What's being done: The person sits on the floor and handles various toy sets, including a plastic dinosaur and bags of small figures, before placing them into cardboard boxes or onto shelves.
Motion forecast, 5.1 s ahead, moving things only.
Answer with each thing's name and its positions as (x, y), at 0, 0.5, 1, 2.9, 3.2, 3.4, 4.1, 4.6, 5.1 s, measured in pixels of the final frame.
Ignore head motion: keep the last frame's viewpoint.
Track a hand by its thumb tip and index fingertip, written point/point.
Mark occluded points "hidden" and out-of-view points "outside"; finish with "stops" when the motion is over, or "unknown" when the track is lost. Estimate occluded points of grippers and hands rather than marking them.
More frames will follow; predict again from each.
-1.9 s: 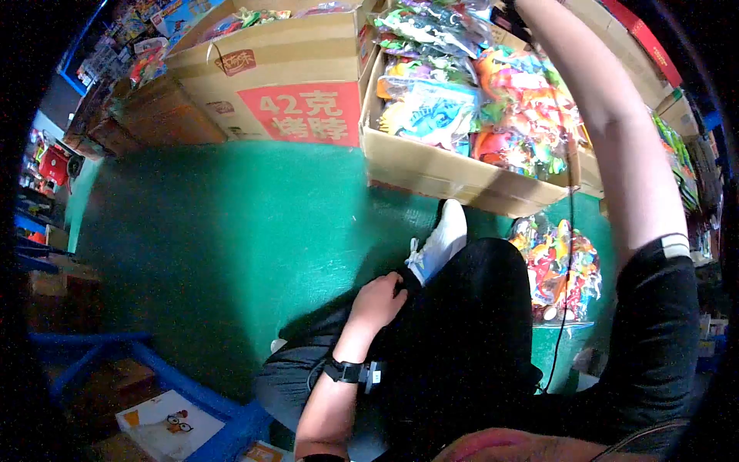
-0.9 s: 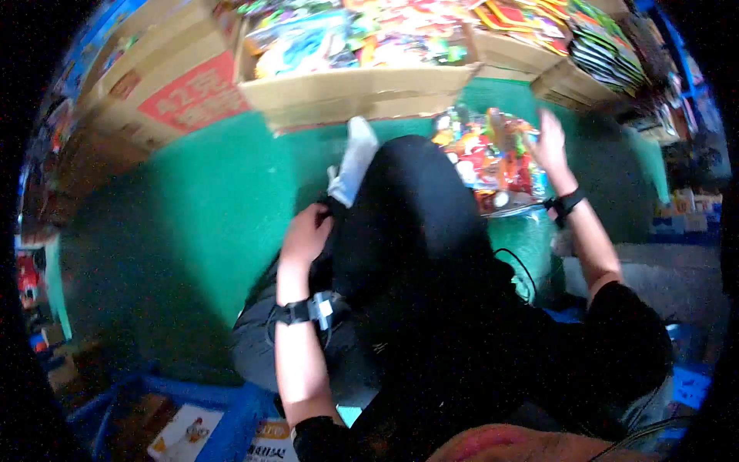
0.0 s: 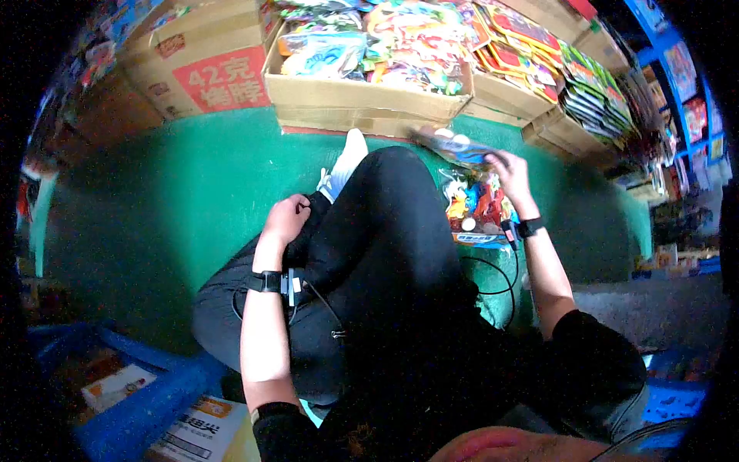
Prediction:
clear bag of toy dinosaurs: (460, 148) (400, 162) (347, 181) hidden hidden hidden hidden outside outside
clear bag of toy dinosaurs: (476, 210) (476, 210) (476, 210) (476, 210) (476, 210) (481, 211) (467, 170) (343, 205) (285, 145)
left hand: (306, 206)/(305, 199) (406, 273)/(354, 152) (290, 175)/(320, 158) unknown
right hand: (489, 155)/(489, 148) (408, 168)/(417, 138) (404, 145)/(446, 92) unknown

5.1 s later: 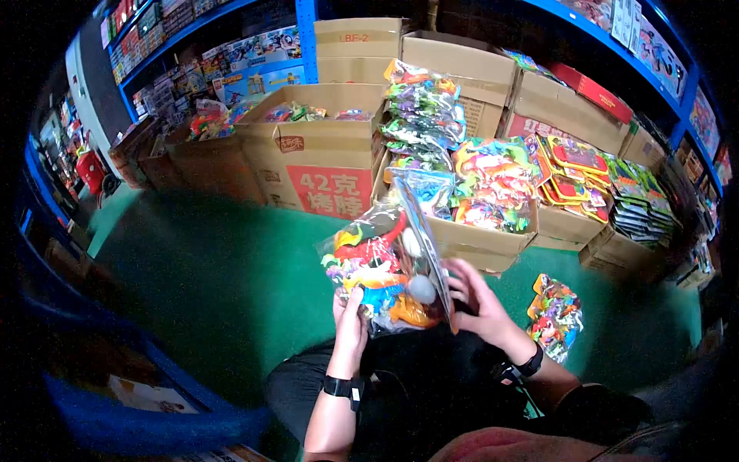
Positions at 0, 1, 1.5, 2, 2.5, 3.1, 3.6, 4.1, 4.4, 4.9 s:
clear bag of toy dinosaurs: (387, 266) (429, 304) (421, 245) (423, 79) hidden hidden hidden hidden hidden (427, 77)
clear bag of toy dinosaurs: (557, 321) (557, 321) (557, 321) (557, 321) (557, 321) (543, 313) (549, 274) (474, 249) (387, 283) (381, 278)
left hand: (358, 284)/(355, 273) (392, 308)/(375, 268) (359, 287)/(365, 264) (410, 318)/(410, 315) unknown
right hand: (449, 319)/(453, 257) (467, 256)/(450, 258) (463, 251)/(457, 220) (447, 68)/(442, 79) unknown

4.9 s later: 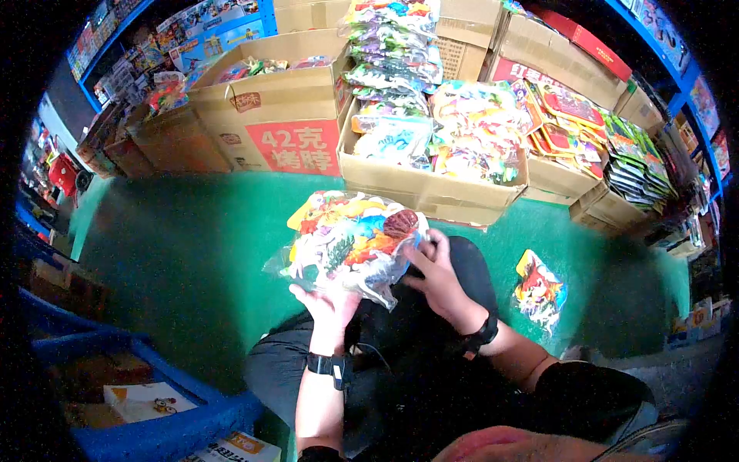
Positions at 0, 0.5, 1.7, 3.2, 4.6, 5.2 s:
clear bag of toy dinosaurs: (352, 243) (375, 243) hidden hidden hidden outside
clear bag of toy dinosaurs with blue header: (539, 293) (539, 293) (539, 293) (553, 269) (431, 286) (420, 236)
left hand: (285, 282)/(327, 239) (352, 283)/(348, 252) (395, 283)/(390, 277) (390, 285)/(391, 275) (409, 285)/(393, 253) (363, 266)/(359, 239)
right hand: (410, 248)/(423, 227) (415, 265)/(409, 237) (453, 95)/(456, 82) (567, 279)/(568, 263) (474, 272)/(489, 233) (462, 212)/(448, 195)

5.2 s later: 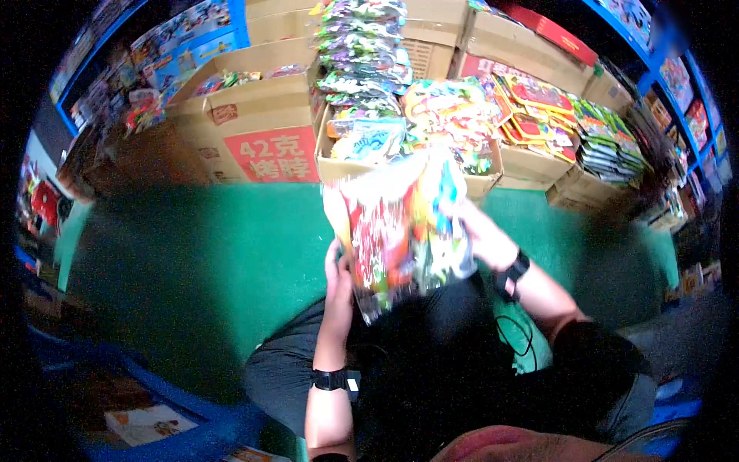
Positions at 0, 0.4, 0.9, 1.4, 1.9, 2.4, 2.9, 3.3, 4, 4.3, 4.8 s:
clear bag of toy dinosaurs with blue header: (401, 231) (366, 117) stops
open cardboard box with red label: (248, 121) (248, 121) (248, 121) (248, 121) (248, 121) (248, 121) (248, 121) (248, 121) (248, 121) (252, 111) (240, 107)
left hand: (348, 264)/(340, 240) (391, 291)/(380, 278) (387, 291)/(379, 282) (348, 285)/(326, 272) (349, 287)/(348, 284) (364, 284)/(356, 282) (375, 283)/(367, 269) (363, 283)/(357, 269) (211, 111)/(217, 79) (234, 101)/(235, 88) (227, 147)/(224, 142)
right hand: (439, 203)/(424, 189) (387, 115)/(412, 106) (490, 225)/(494, 224) (535, 165)/(544, 156) (520, 155)/(530, 149) (466, 269)/(472, 243) (448, 273)/(454, 240) (399, 313)/(390, 289) (329, 326)/(325, 325) (327, 324)/(325, 324) (323, 324)/(321, 320)

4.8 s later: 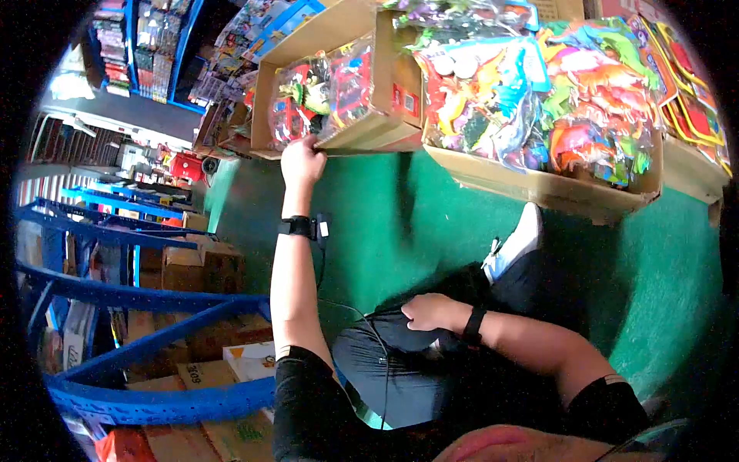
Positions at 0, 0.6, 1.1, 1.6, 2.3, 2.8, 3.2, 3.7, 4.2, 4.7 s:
open cardboard box with red label: (335, 90) (328, 97) (361, 121) stops
left hand: (318, 150)/(315, 145) (321, 137)/(304, 123) (403, 224)/(394, 195) (452, 287)/(454, 282) (446, 305)/(440, 288) unknown
right hand: (414, 321)/(417, 314) (410, 323)/(417, 313) (408, 323)/(414, 312) (414, 331)/(403, 308) (426, 333)/(409, 307) (427, 327)/(414, 294) (427, 330)/(414, 294) unknown

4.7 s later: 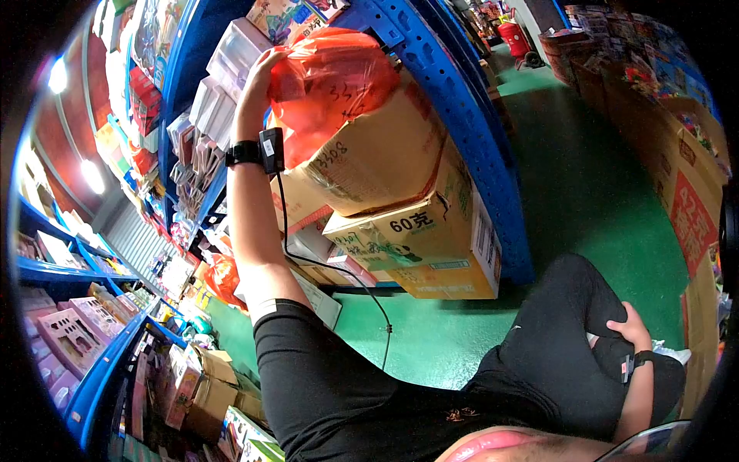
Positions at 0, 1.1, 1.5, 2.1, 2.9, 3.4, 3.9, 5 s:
left hand: (285, 48)/(291, 46) (255, 159)/(254, 164) (279, 168)/(281, 160) (275, 155)/(279, 150) (294, 208)/(289, 203) (563, 304)/(559, 272) unknown
right hand: (609, 324)/(623, 299) (612, 325)/(622, 300) (614, 323)/(623, 301) (614, 323)/(623, 301) (666, 275)/(666, 270) unknown

